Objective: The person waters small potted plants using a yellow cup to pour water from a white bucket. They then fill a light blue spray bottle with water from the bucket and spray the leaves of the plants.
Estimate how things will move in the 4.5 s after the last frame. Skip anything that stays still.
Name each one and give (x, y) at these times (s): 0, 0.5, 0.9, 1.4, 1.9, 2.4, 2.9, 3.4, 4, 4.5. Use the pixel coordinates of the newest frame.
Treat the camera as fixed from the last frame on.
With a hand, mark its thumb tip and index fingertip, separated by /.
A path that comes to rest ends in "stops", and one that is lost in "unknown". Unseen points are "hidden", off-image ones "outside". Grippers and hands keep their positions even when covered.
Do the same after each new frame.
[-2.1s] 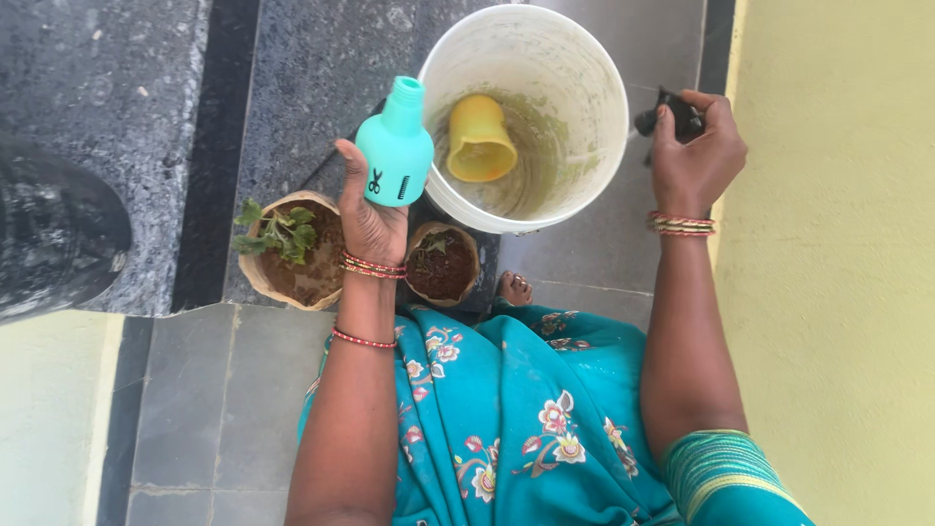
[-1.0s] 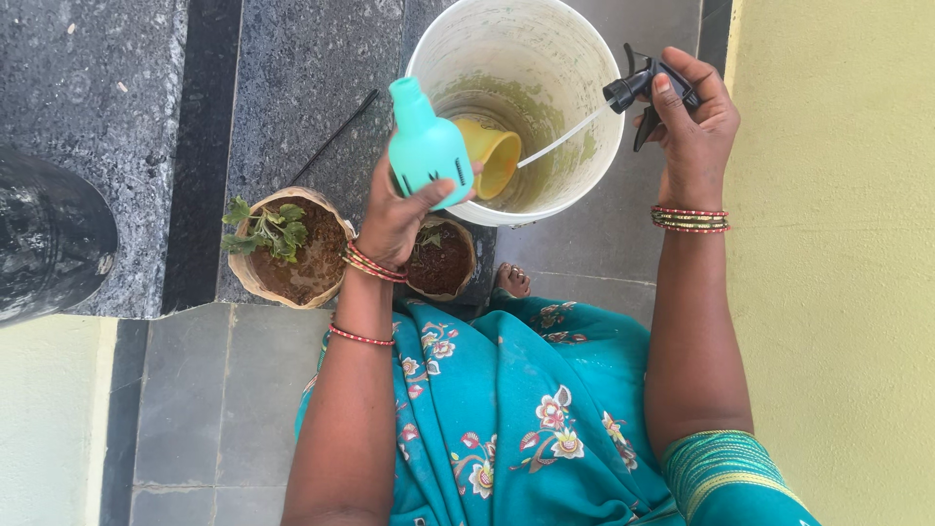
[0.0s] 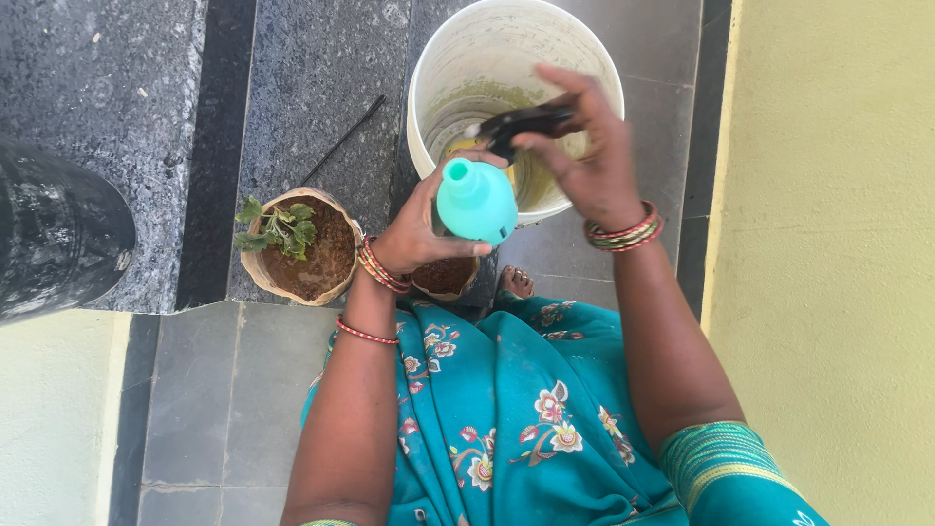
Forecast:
light blue spray bottle body: (476, 200) (462, 182) (359, 134) (377, 131) (386, 133) (396, 132) (471, 144) (496, 146) (520, 145) (511, 149)
black trigger spray head: (526, 124) (455, 120) (294, 100) (314, 94) (324, 95) (335, 101) (423, 109) (452, 107) (481, 105) (472, 109)
yellow plastic cup: (467, 148) (467, 148) (467, 148) (433, 127) (424, 139) (401, 83) (601, 96) (615, 136) (658, 143) (626, 143)
left hand: (493, 250)/(497, 159) (481, 225)/(468, 143) (412, 145)/(335, 98) (421, 145)/(350, 93) (424, 149)/(356, 94) (440, 149)/(369, 94) (494, 168)/(448, 103) (514, 173)/(477, 106) (537, 173)/(503, 104) (524, 179)/(495, 111)
right hand: (515, 140)/(540, 69) (504, 95)/(480, 63) (507, 130)/(487, 124) (491, 127)/(485, 113) (492, 159)/(486, 131) (564, 94)/(566, 65) (710, 56)/(713, 32) (706, 84)/(711, 71) (744, 94)/(754, 77) (703, 89)/(714, 73)

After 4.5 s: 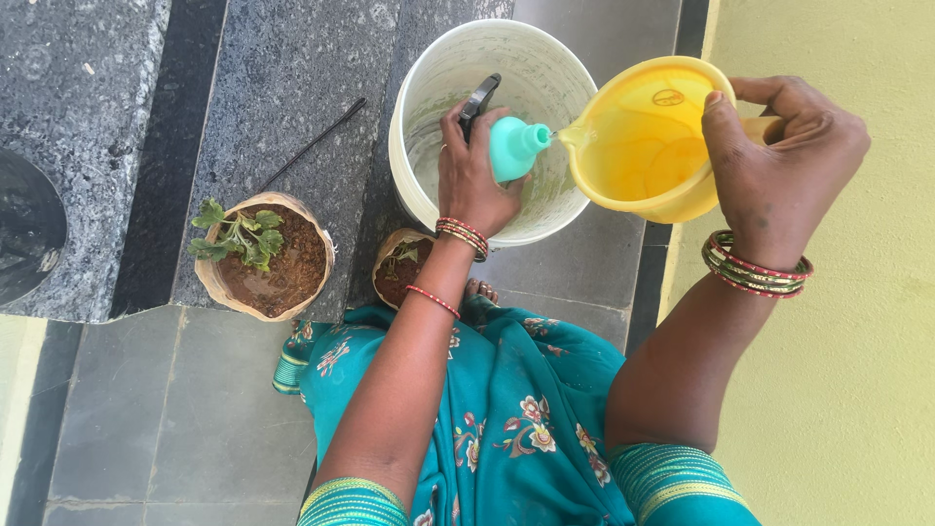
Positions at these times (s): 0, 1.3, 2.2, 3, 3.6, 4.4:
black trigger spray head: (478, 104) (481, 106) (482, 107) (482, 107) (465, 90) (463, 82)
yellow plastic cup: (653, 140) (643, 146) (635, 152) (635, 149) (639, 127) (508, 201)
left hand: (524, 179)/(502, 108) (521, 181)/(504, 111) (521, 183)/(507, 113) (521, 184)/(506, 113) (525, 163)/(491, 97) (528, 159)/(489, 92)
right hand: (720, 96)/(731, 82) (715, 98)/(734, 86) (706, 101)/(725, 91) (704, 96)/(723, 88) (721, 84)/(720, 81) (522, 142)/(525, 130)

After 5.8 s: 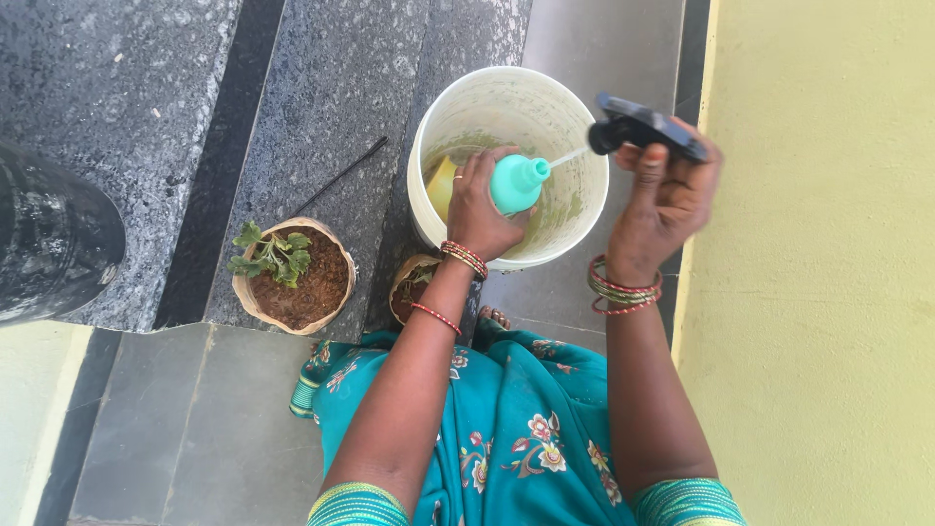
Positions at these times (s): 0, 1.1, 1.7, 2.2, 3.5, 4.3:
light blue spray bottle body: (516, 183) (511, 174) (515, 177) (530, 169) (525, 180) (540, 214)
black trigger spray head: (640, 129) (565, 145) (570, 148) (586, 142) (553, 141) (573, 159)
left hand: (529, 210)/(514, 150) (529, 196)/(505, 137) (534, 198)/(512, 141) (547, 182)/(519, 133) (560, 207)/(521, 148) (545, 252)/(556, 180)
right hand: (654, 148)/(672, 128) (544, 175)/(580, 124) (529, 170)/(571, 123) (535, 155)/(588, 114) (625, 160)/(581, 119) (573, 196)/(556, 175)

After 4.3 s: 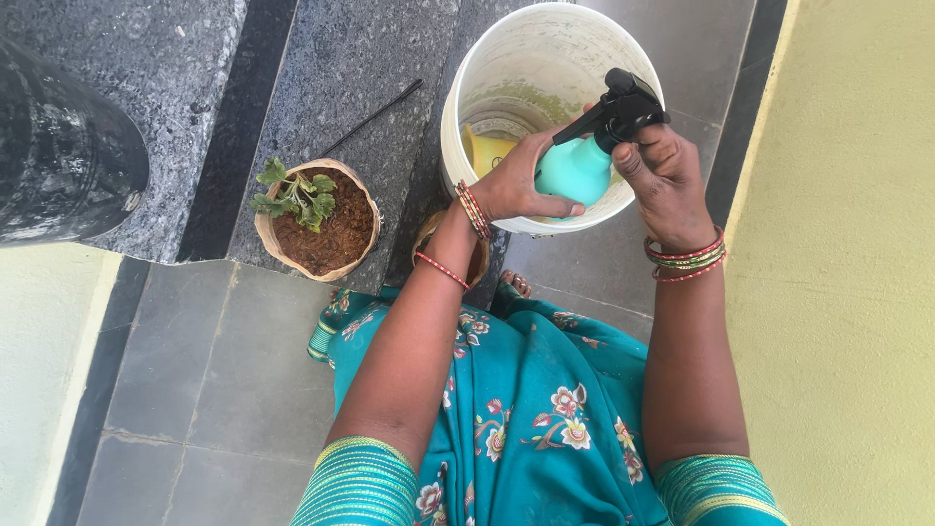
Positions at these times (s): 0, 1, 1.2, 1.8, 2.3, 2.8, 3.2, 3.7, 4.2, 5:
light blue spray bottle body: (574, 171) (568, 155) (569, 142) (572, 135) stops
black trigger spray head: (621, 110) (613, 88) (635, 71) (630, 52) (634, 61) (639, 65) (639, 61) (630, 58) (630, 55) (636, 62)
left hand: (576, 214)/(595, 136) (580, 201)/(591, 122) (591, 184)/(588, 106) (594, 173)/(585, 96) (596, 178)/(591, 97) (590, 173)/(584, 90) stops
right hand: (616, 151)/(598, 128) (596, 141)/(600, 105) (579, 130)/(609, 92) (616, 113)/(620, 78) (619, 118)/(631, 75) (597, 124)/(629, 84) (587, 130)/(638, 70) (604, 121)/(629, 77) (598, 122)/(618, 78) (613, 115)/(622, 81)

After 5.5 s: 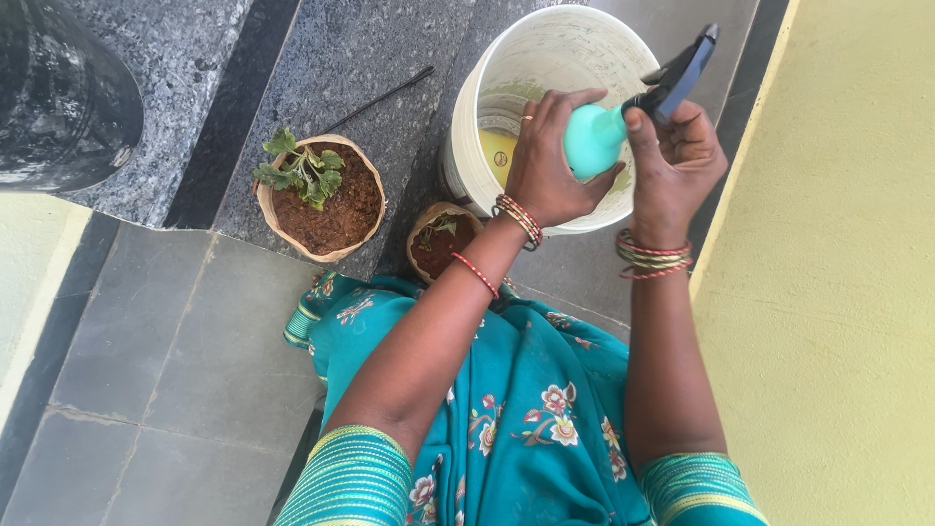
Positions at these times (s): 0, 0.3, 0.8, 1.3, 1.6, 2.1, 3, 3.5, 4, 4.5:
black trigger spray head: (673, 80) (673, 89) (675, 83) (690, 80) (682, 84) (679, 79) (671, 66) (677, 66) (705, 58) (676, 65)
left hand: (617, 167)/(601, 91) (620, 161)/(595, 86) (621, 160)/(597, 85) (625, 163)/(603, 85) (619, 160)/(599, 83) (608, 140)/(581, 70) (622, 165)/(598, 86) (620, 161)/(599, 90) (627, 162)/(604, 87) (629, 174)/(610, 100)
right hand: (630, 116)/(649, 108) (626, 115)/(650, 111) (636, 113)/(642, 82) (653, 112)/(656, 82) (643, 115)/(646, 86) (628, 103)/(634, 92) (645, 109)/(636, 70) (643, 120)/(641, 74) (670, 112)/(687, 75) (677, 123)/(679, 90)

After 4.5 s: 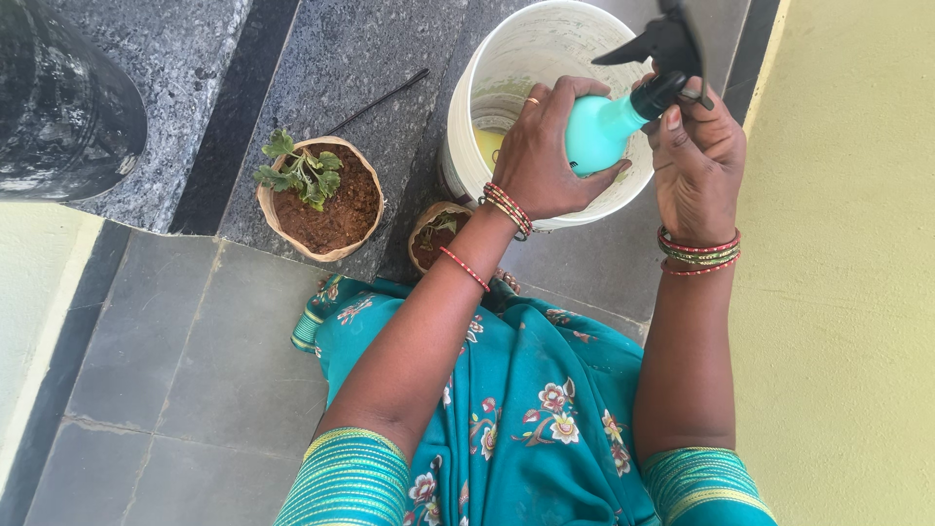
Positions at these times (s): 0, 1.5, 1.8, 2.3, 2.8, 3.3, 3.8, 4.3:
light blue spray bottle body: (599, 131) (603, 155) (599, 141) (597, 131) (589, 157) (580, 126) (585, 123) (578, 127)
black trigger spray head: (666, 53) (679, 82) (664, 73) (683, 48) (629, 93) (666, 75) (700, 54) (684, 49)
left hand: (624, 165)/(601, 90) (627, 203)/(623, 131) (628, 179)/(614, 93) (611, 145)/(580, 66) (542, 113)/(601, 133) (550, 102)/(575, 90) (517, 105)/(565, 86) (527, 107)/(565, 90)
right hand: (670, 112)/(671, 78) (674, 120)/(670, 99) (645, 114)/(653, 90) (653, 97)/(671, 77) (617, 132)/(635, 88) (642, 114)/(656, 85) (670, 100)/(679, 74) (644, 100)/(659, 79)

